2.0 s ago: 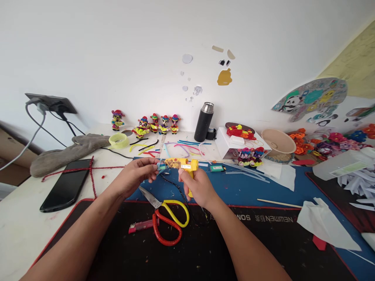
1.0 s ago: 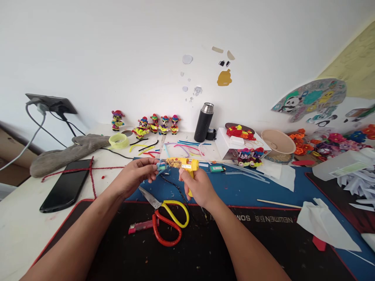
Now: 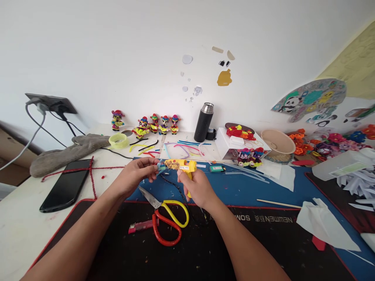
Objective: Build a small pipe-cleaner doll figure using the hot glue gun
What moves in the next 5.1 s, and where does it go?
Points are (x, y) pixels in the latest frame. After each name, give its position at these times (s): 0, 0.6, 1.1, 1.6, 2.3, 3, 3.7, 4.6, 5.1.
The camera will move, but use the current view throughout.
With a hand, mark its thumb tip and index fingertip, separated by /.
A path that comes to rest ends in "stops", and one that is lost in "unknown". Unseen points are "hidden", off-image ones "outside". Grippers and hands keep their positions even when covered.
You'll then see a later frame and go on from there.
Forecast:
yellow hot glue gun: (183, 165) (183, 165) (183, 165) (184, 165) (187, 163) (183, 165) (185, 164) (189, 160) (193, 162)
right hand: (176, 171)/(180, 184) (176, 171)/(181, 185) (177, 171)/(181, 184) (177, 171)/(180, 184) (179, 168)/(182, 180) (176, 171)/(180, 184) (177, 169)/(180, 182) (183, 163)/(180, 173) (187, 165)/(191, 179)

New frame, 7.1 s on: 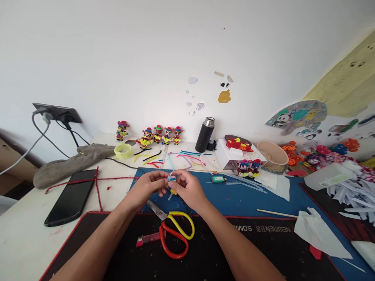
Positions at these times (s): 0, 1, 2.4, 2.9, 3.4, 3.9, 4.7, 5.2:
left hand: (172, 181)/(170, 179) (172, 184)/(172, 181) (176, 188)/(175, 181) (176, 186)/(175, 182) (173, 185)/(174, 182) (174, 185)/(175, 183) (177, 188)/(176, 182) (177, 182)/(175, 182)
right hand: (168, 182)/(170, 177) (171, 186)/(172, 182) (175, 183)/(175, 182) (174, 184)/(174, 181) (174, 183)/(175, 179) (174, 184)/(175, 181) (175, 185)/(173, 183) (173, 187)/(171, 184)

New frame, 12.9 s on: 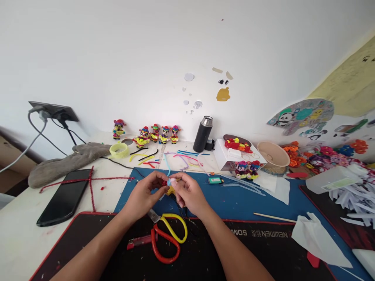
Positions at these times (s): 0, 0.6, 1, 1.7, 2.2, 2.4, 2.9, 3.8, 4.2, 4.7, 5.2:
left hand: (169, 185)/(168, 181) (170, 184)/(167, 180) (170, 185)/(168, 181) (159, 170)/(156, 183) (165, 182)/(166, 182) (165, 181)/(166, 185) (154, 170)/(152, 179) (173, 190)/(170, 184) (171, 185)/(170, 179) (165, 180)/(166, 177) (168, 181)/(168, 178)
right hand: (171, 180)/(169, 181) (171, 182)/(171, 180) (171, 181)/(171, 183) (171, 183)/(173, 184) (172, 185)/(173, 185) (172, 186)/(172, 187) (174, 180)/(176, 184) (174, 179)/(178, 189) (171, 182)/(172, 190) stops

